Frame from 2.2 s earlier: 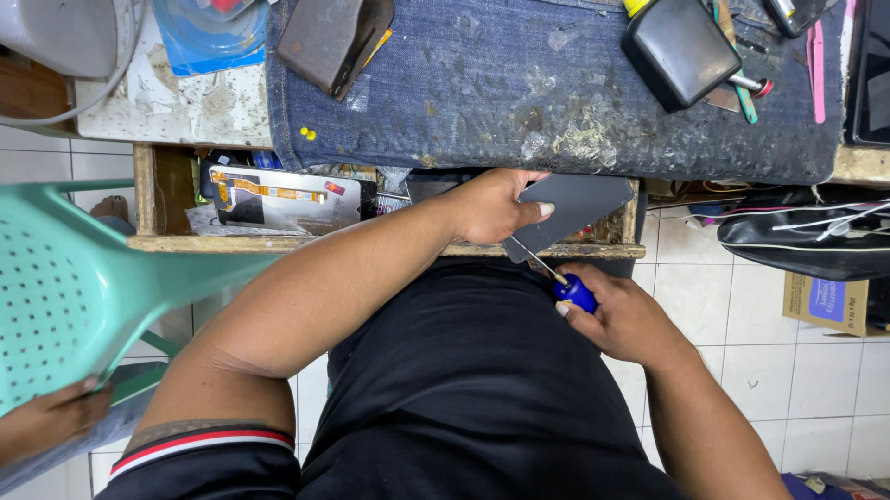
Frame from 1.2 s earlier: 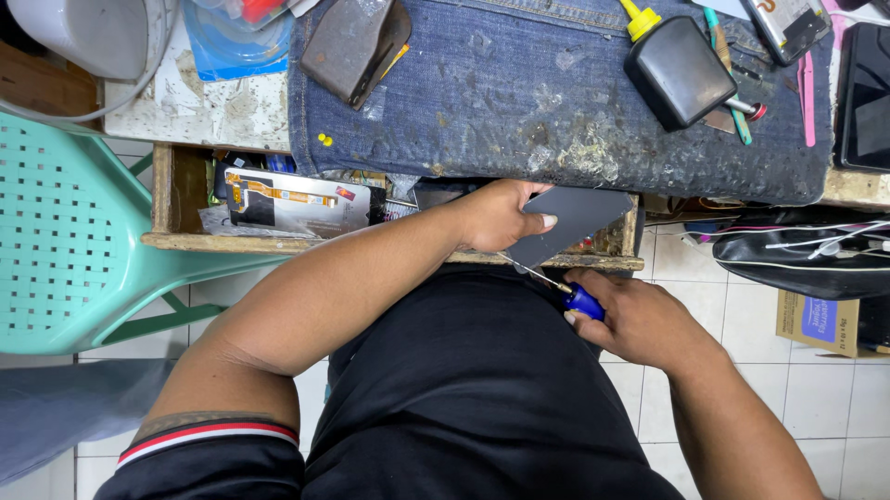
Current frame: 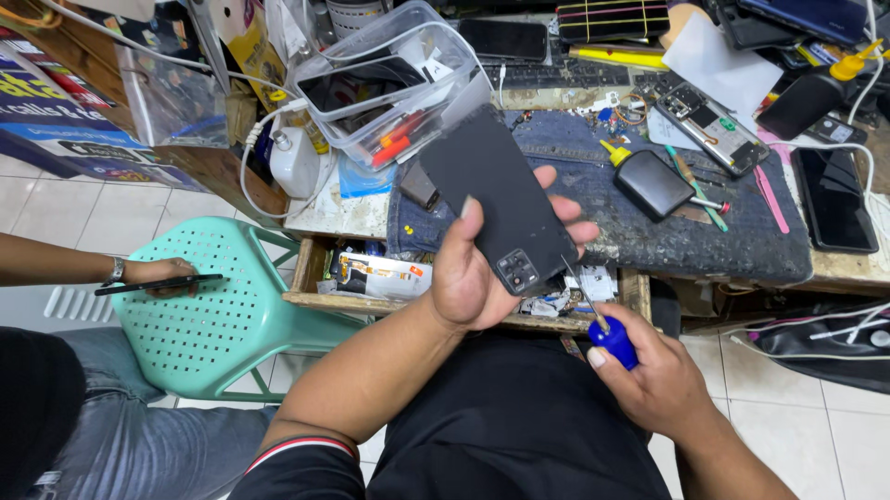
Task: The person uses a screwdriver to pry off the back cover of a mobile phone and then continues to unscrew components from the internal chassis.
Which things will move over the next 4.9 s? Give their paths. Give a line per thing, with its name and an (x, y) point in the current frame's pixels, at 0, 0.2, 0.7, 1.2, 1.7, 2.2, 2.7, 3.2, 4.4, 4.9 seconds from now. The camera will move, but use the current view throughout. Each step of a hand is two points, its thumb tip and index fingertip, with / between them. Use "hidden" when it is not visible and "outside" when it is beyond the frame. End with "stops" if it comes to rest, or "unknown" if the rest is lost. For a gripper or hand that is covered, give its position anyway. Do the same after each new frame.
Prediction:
black phone back cover: (496, 201) (491, 194) (478, 192) (475, 192) (474, 189) (463, 186) (467, 190) (472, 190) (478, 206) (477, 208)
blue-handled screwdriver: (608, 336) (600, 330) (592, 317) (583, 311) (557, 312) (545, 318) (540, 319) (535, 315) (597, 269) (565, 272)
left hand: (471, 200)/(548, 175) (454, 188)/(544, 175) (425, 195)/(528, 177) (425, 197)/(527, 180) (422, 198)/(523, 180) (395, 196)/(508, 164) (410, 197)/(507, 168) (416, 207)/(505, 173) (480, 204)/(496, 163) (490, 203)/(491, 153)
right hand: (594, 353)/(602, 305) (586, 346)/(596, 299) (576, 335)/(589, 288) (564, 330)/(577, 284) (542, 328)/(549, 283) (531, 338)/(539, 288) (527, 338)/(535, 286) (521, 333)/(530, 284) (583, 277)/(587, 241) (551, 284)/(563, 247)

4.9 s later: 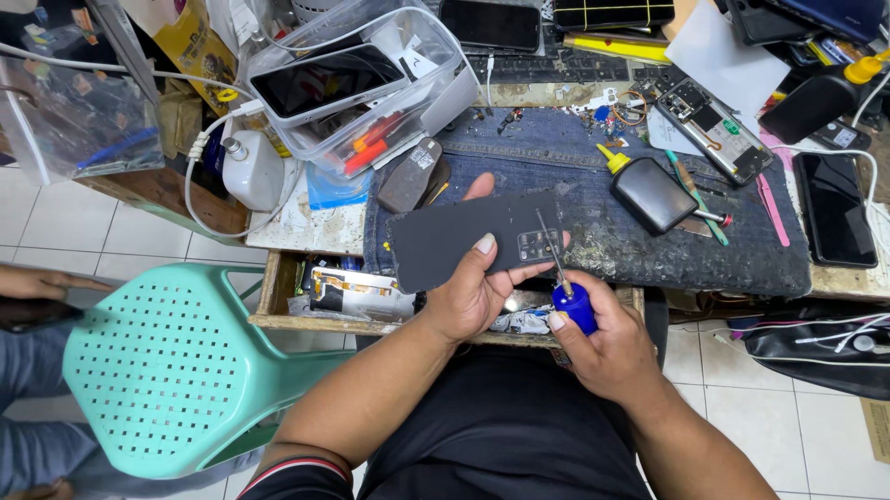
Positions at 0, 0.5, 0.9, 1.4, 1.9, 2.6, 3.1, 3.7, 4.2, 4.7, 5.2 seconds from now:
black phone back cover: (474, 239) (467, 238) (467, 239) (471, 243) (478, 254) (484, 257) (462, 276) (477, 278) (484, 285) (484, 289) (495, 288)
blue-handled screwdriver: (572, 301) (562, 301) (547, 302) (543, 297) (520, 298) (515, 306) (532, 292) (527, 294) (523, 299) (531, 296) (541, 298)
left hand: (488, 235)/(489, 178) (479, 234)/(483, 180) (479, 234)/(483, 182) (482, 247)/(490, 190) (487, 261)/(495, 200) (493, 267)/(500, 202) (468, 290)/(484, 242) (478, 273)/(480, 211) (485, 284)/(501, 232) (485, 284)/(516, 249) (503, 284)/(530, 249)
right hand: (556, 316)/(568, 274) (544, 315)/(556, 275) (527, 315)/(540, 274) (526, 316)/(537, 273) (501, 318)/(514, 283) (503, 325)/(511, 290) (518, 311)/(535, 252) (509, 306)/(524, 263) (504, 314)/(523, 269) (511, 305)/(531, 263) (522, 309)/(529, 285)

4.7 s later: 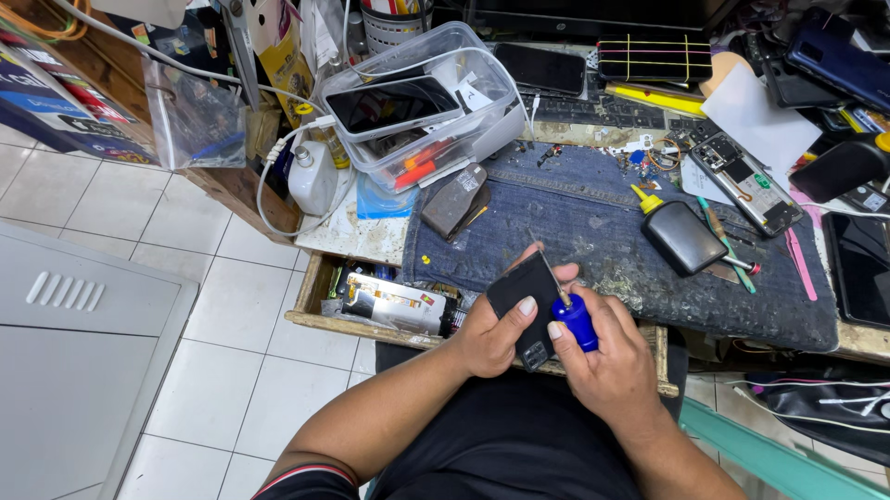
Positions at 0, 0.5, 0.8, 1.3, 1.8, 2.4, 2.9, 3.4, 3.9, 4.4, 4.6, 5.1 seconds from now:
black phone back cover: (530, 306) (538, 307) (533, 315) (536, 306) (530, 303) (535, 304) (533, 307) (530, 325) (523, 337) (519, 342) stops
blue-handled screwdriver: (573, 318) (583, 321) (578, 321) (565, 332) (562, 328) (569, 330) (566, 335) (574, 335) (577, 338) stops
left hand: (532, 301)/(563, 272) (547, 303)/(575, 275) (543, 306)/(571, 289) (546, 303)/(555, 252) (542, 301)/(565, 277) (547, 302)/(573, 285) (547, 305)/(571, 286) (551, 334)/(570, 305) (550, 349)/(570, 290) (545, 357)/(574, 296) (544, 359)/(574, 298) (543, 357)/(570, 319)
right hand: (553, 325)/(575, 288) (562, 330)/(572, 307) (560, 335)/(578, 303) (543, 344)/(563, 303) (544, 337)/(564, 296) (551, 338)/(571, 297) (546, 350)/(565, 304) (557, 352)/(569, 306) (566, 357)/(573, 309) (565, 365)/(572, 314) (563, 365)/(569, 315) (559, 360)/(571, 312)

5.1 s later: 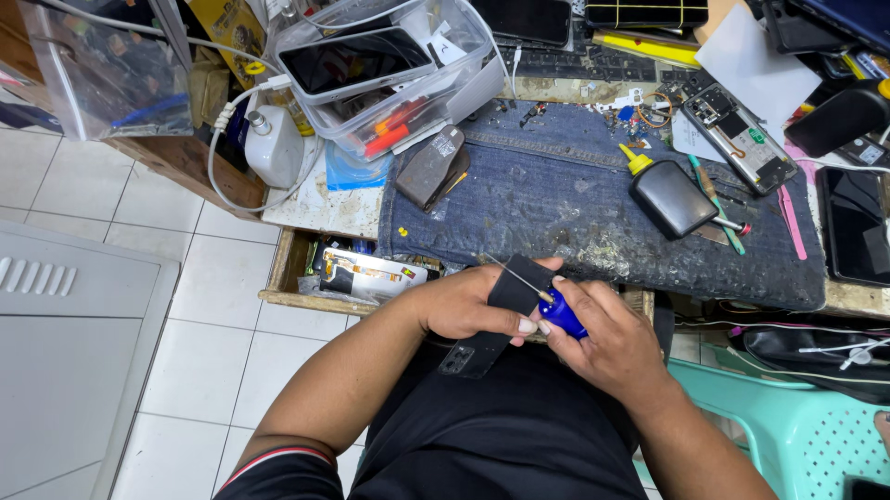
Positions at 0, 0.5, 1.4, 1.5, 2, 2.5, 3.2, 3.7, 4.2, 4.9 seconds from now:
black phone back cover: (501, 312) (495, 314) (494, 292) (511, 246) (533, 151) (551, 68) stops
blue-handled screwdriver: (559, 311) (555, 314) (628, 333) (634, 344) (689, 335) (714, 356) (792, 379) (638, 250) (610, 254) (632, 287)
opened phone chassis: (738, 139) (738, 139) (738, 139) (738, 139) (738, 139) (765, 132) (746, 125) (570, 219) (572, 173) (558, 201)
left hand: (528, 328)/(556, 286) (470, 252)/(551, 261) (530, 277)/(551, 260) (542, 227)/(561, 185) (638, 73)/(665, 48) (754, 122)/(838, 84) (721, 133)/(807, 92) (599, 178)/(673, 180) (573, 191)/(585, 157) (540, 214)/(562, 166)
right hand: (545, 329)/(558, 279) (540, 332)/(555, 284) (619, 348)/(624, 309) (624, 357)/(626, 319) (675, 346)/(683, 311) (701, 366)/(713, 330) (791, 360)/(799, 321) (622, 241)/(646, 204) (599, 240)/(610, 207) (616, 296)/(626, 272)

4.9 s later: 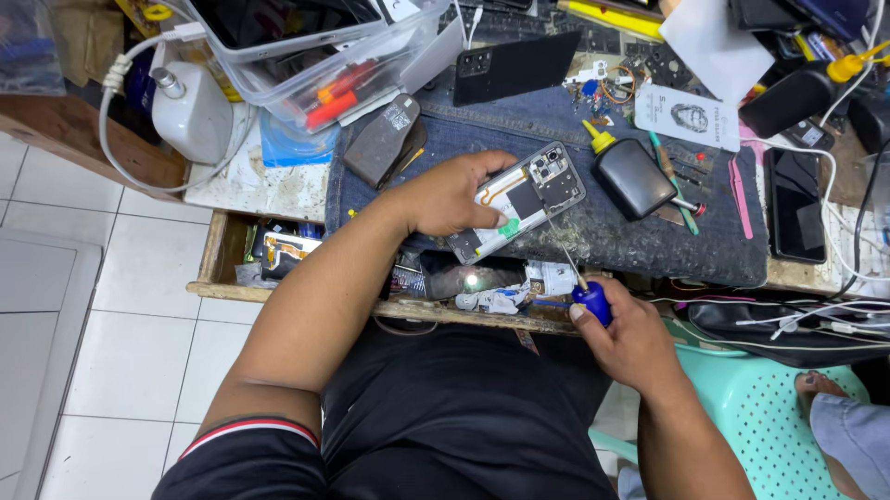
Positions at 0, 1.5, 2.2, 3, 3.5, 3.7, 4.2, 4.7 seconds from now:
blue-handled screwdriver: (590, 299) (589, 271) (553, 284) (575, 276) (565, 280) (562, 283) (539, 292) (551, 288)
opened phone chassis: (515, 203) (515, 207) (514, 205) (516, 204) (517, 204) (515, 201) (519, 188) (507, 151)
left hand: (500, 225)/(523, 172) (497, 230)/(534, 185) (498, 229)/(527, 180) (499, 229)/(529, 179) (500, 229)/(529, 178) (499, 227)/(526, 176) (503, 212)/(518, 164) (494, 162)/(515, 132)
right hand: (574, 309)/(583, 282) (587, 295)/(591, 245) (553, 303)/(554, 255) (569, 298)/(571, 251) (560, 299)/(562, 253) (555, 300)/(559, 255) (532, 306)/(539, 264) (539, 304)/(553, 260)

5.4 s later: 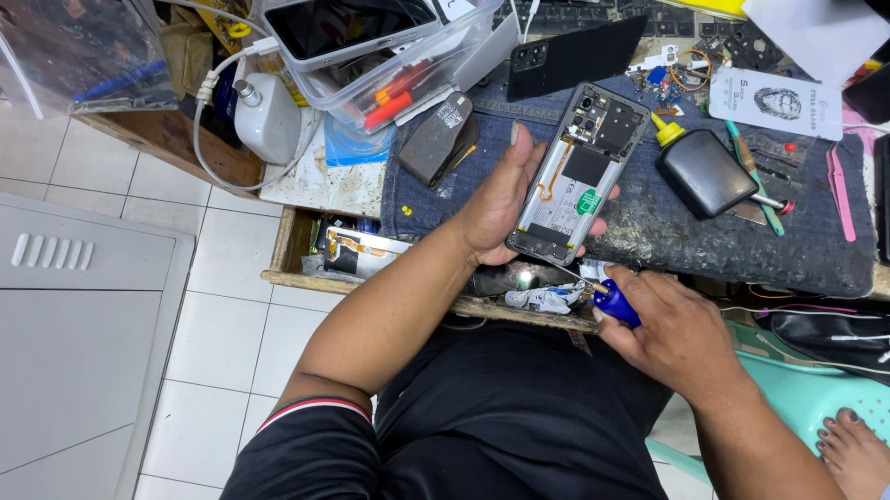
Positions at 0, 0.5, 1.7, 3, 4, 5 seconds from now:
blue-handled screwdriver: (610, 300) (606, 297) (611, 298) (596, 297) (587, 303) (595, 295)
opened phone chassis: (578, 174) (584, 177) (588, 181) (574, 150) (510, 124) (505, 114)
left hand: (511, 126)/(606, 154) (514, 131)/(611, 154) (518, 125)/(614, 162) (473, 126)/(589, 113) (416, 163)/(526, 90) (409, 163)/(528, 77)
right hand: (600, 319)/(611, 268) (595, 318)/(603, 266) (599, 318)/(608, 265) (580, 314)/(596, 264) (568, 317)/(587, 268) (573, 311)/(596, 261)

